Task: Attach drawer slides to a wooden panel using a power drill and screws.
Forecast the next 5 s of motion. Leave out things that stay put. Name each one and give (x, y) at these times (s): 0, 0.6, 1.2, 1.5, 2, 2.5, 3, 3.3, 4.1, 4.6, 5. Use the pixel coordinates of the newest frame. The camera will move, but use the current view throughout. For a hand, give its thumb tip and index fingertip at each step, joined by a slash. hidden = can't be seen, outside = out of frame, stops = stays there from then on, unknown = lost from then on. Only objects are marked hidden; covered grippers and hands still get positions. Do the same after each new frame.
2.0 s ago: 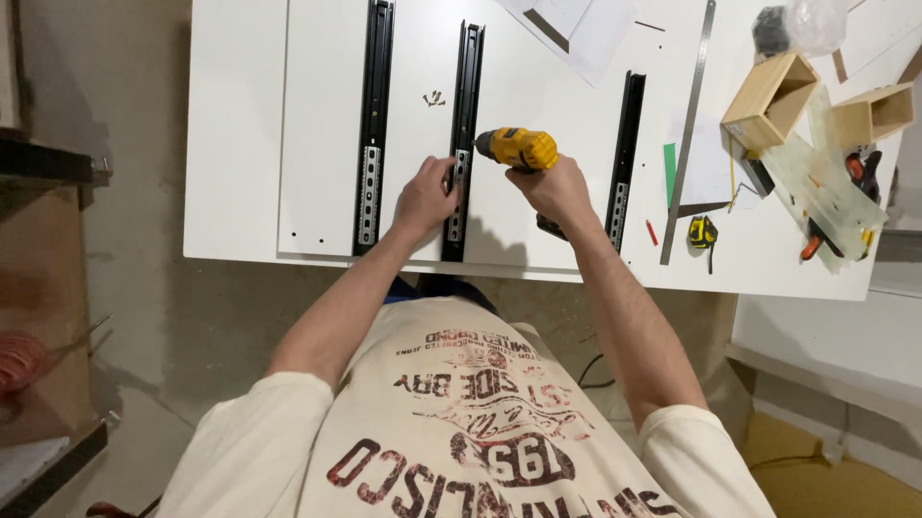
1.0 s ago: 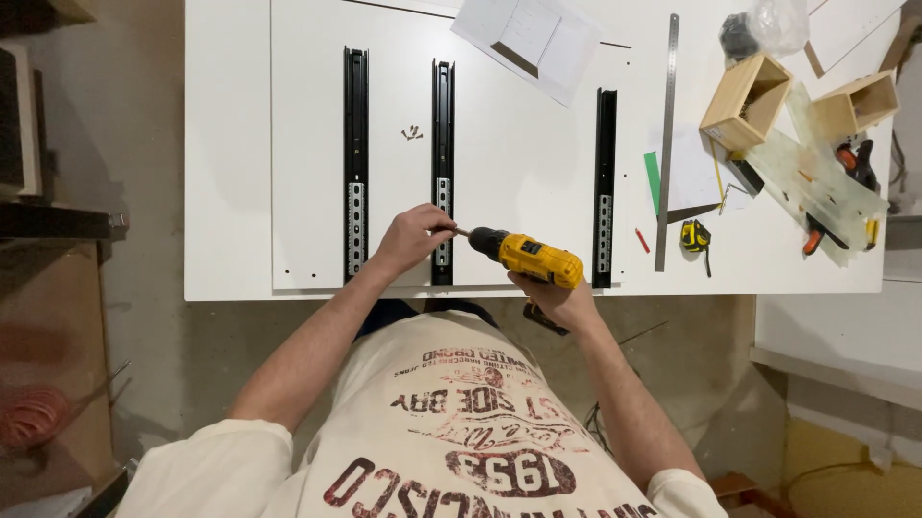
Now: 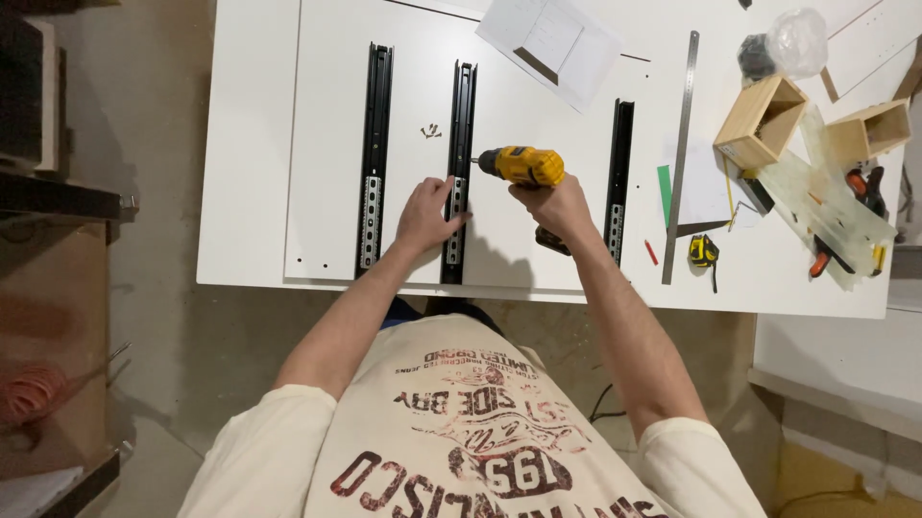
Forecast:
yellow cordless drill: (524, 167) (507, 147) (492, 135) (495, 182) (549, 319) (559, 357) (611, 360) (687, 356) (728, 372) (724, 386) (722, 373)
left hand: (464, 216)/(454, 177) (466, 212)/(454, 180) (460, 219)/(446, 193) (458, 209)/(452, 186) (432, 141)/(425, 133) (423, 148)/(421, 141) (541, 215)/(539, 213) (567, 208)/(564, 204) (661, 298)/(652, 293) (663, 306)/(651, 304) (618, 226)/(595, 195)
right hand: (515, 188)/(531, 201) (499, 170)/(514, 185) (494, 158)/(511, 158) (501, 203)/(504, 186) (532, 326)/(538, 330) (537, 357)/(544, 356) (592, 360)/(596, 363) (673, 355)/(674, 355) (713, 373)/(714, 376) (708, 387)/(709, 386) (707, 375)/(707, 367)

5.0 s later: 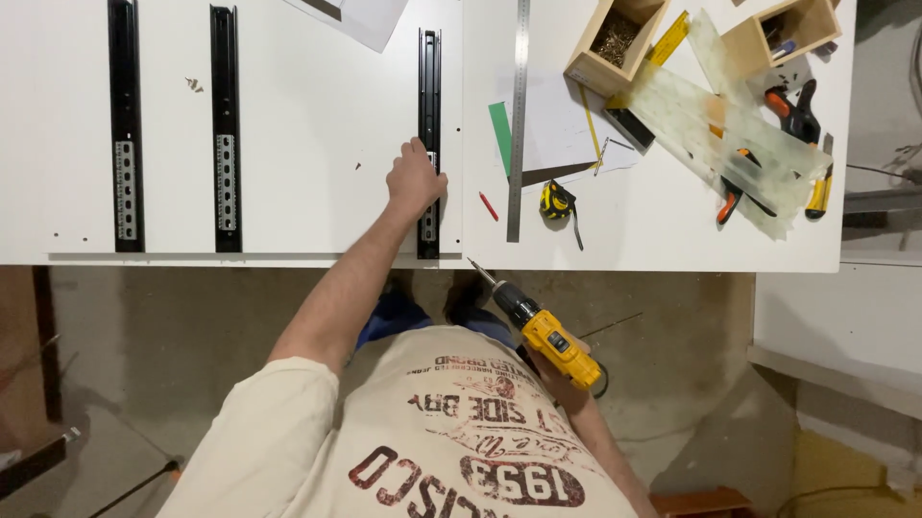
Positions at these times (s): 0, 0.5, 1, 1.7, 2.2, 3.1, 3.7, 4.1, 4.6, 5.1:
yellow cordless drill: (553, 340) (546, 339) (558, 360) (566, 354) (562, 346) (546, 336) (501, 299) (489, 282) (480, 273) (451, 237)
black drawer slide: (429, 145) (425, 142) (378, 161) (357, 148) (430, 137) stops
small screw: (471, 260) (464, 268) (476, 286) (484, 280) (482, 266) (469, 262) (442, 249) (431, 237) (429, 237) hidden
left hand: (443, 176)/(414, 142) (434, 177)/(412, 144) (382, 217)/(382, 193) (366, 197)/(368, 170) (436, 175)/(417, 153) (436, 178)/(402, 148) (442, 166)/(418, 126) stops
right hand: (538, 343)/(534, 333) (527, 347)/(526, 345) (532, 370)/(540, 355) (535, 358)/(541, 354) (531, 364)/(530, 345) (516, 343)/(515, 342) (489, 312)/(498, 302) (479, 298)/(485, 287) (473, 291)/(482, 290) (457, 256)/(471, 257)

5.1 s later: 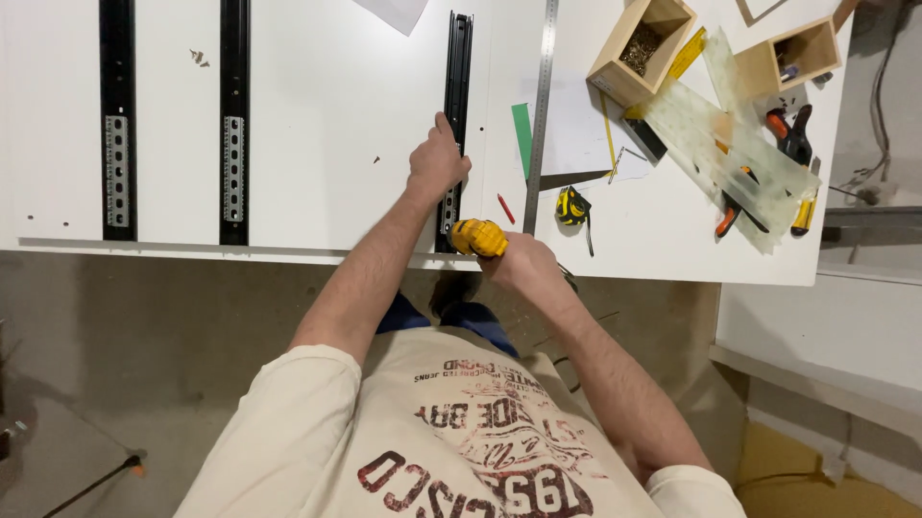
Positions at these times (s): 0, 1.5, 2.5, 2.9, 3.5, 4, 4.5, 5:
yellow cordless drill: (478, 239) (483, 278) (543, 327) (556, 332) (588, 305) (597, 209) (512, 85) (494, 78)
small screw: (376, 158) (376, 158) (441, 243) (472, 284) (498, 274) (515, 159) hidden hidden
left hand: (460, 159)/(437, 117) (462, 156)/(439, 116) (387, 169)/(383, 166) (463, 284)/(468, 275) (483, 267)/(483, 261) (464, 141)/(435, 111) stops
right hand: (485, 259)/(496, 260) (498, 307)/(495, 276) (525, 334)/(533, 327) (542, 343)/(541, 332) (576, 320)/(572, 307) (573, 224)/(590, 224) (507, 117)/(525, 119) (497, 114)/(506, 109)

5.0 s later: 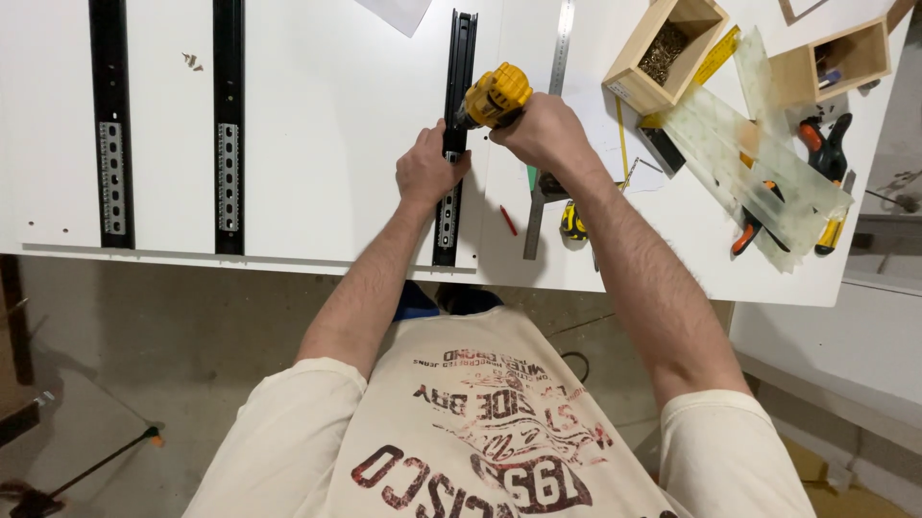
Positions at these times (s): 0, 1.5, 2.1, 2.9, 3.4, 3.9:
yellow cordless drill: (494, 98) (484, 95) (479, 102) (519, 292) (486, 293) (465, 288)
left hand: (467, 152)/(441, 121) (467, 154)/(442, 122) (467, 155)/(444, 123) (454, 177)/(439, 125) (452, 170)/(442, 128) (452, 169)/(445, 128)
right hand: (495, 136)/(506, 128) (500, 125)/(505, 128) (492, 130)/(504, 129) (500, 309)/(514, 303) (474, 311)/(489, 319) (462, 306)/(479, 310)

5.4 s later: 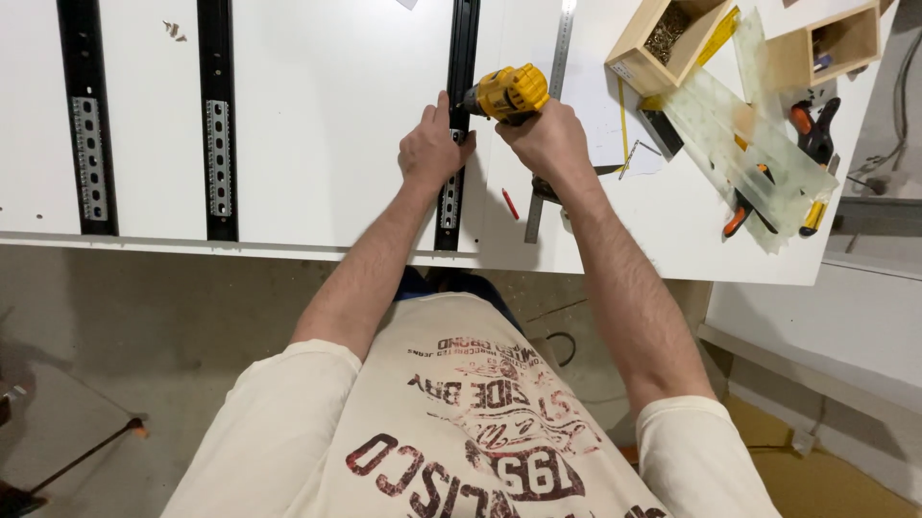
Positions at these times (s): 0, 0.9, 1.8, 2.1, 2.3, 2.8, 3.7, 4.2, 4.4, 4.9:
yellow cordless drill: (509, 95) (495, 76) (495, 78) (499, 77) (498, 76) (493, 70) (495, 75) stops
right hand: (500, 128)/(517, 125) (499, 105)/(511, 111) (506, 104)/(516, 110) (511, 102)/(518, 108) (510, 102)/(517, 105) (504, 100)/(511, 101) (504, 101)/(515, 107) (505, 101)/(514, 102) (504, 102)/(516, 104) (508, 105)/(521, 108)

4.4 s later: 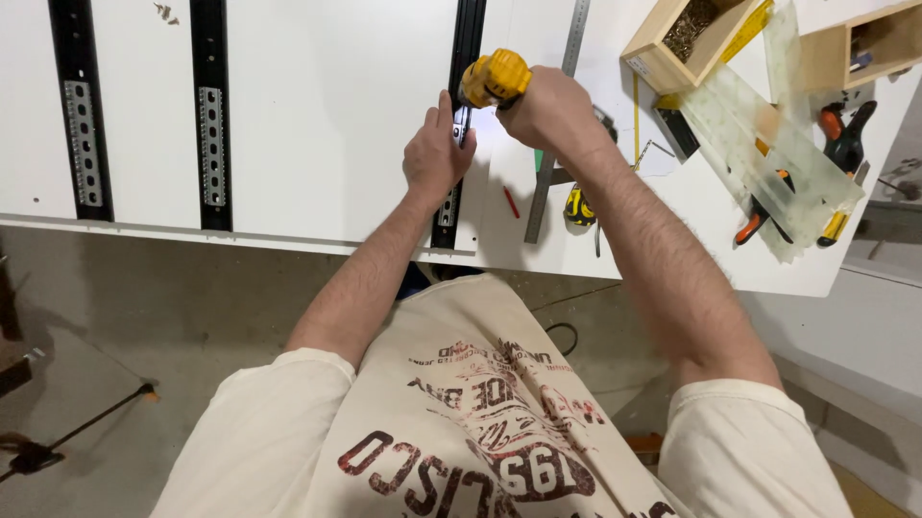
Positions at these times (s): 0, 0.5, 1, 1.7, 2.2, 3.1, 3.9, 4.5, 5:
yellow cordless drill: (494, 81) (493, 84) (497, 138) (498, 284) (491, 282) (483, 282) (480, 281) (477, 281) (476, 273)
left hand: (470, 132)/(442, 94) (469, 131)/(442, 94) (470, 130)/(440, 93) (468, 149)/(437, 95) (467, 148)/(437, 95) (468, 156)/(436, 101) stops
right hand: (501, 107)/(514, 109) (505, 110)/(519, 113) (511, 166)/(518, 163) (484, 302)/(497, 303) (477, 301)/(491, 300) (479, 299)/(490, 291) (483, 306)/(492, 281) (482, 307)/(488, 278) (486, 301)/(491, 273)

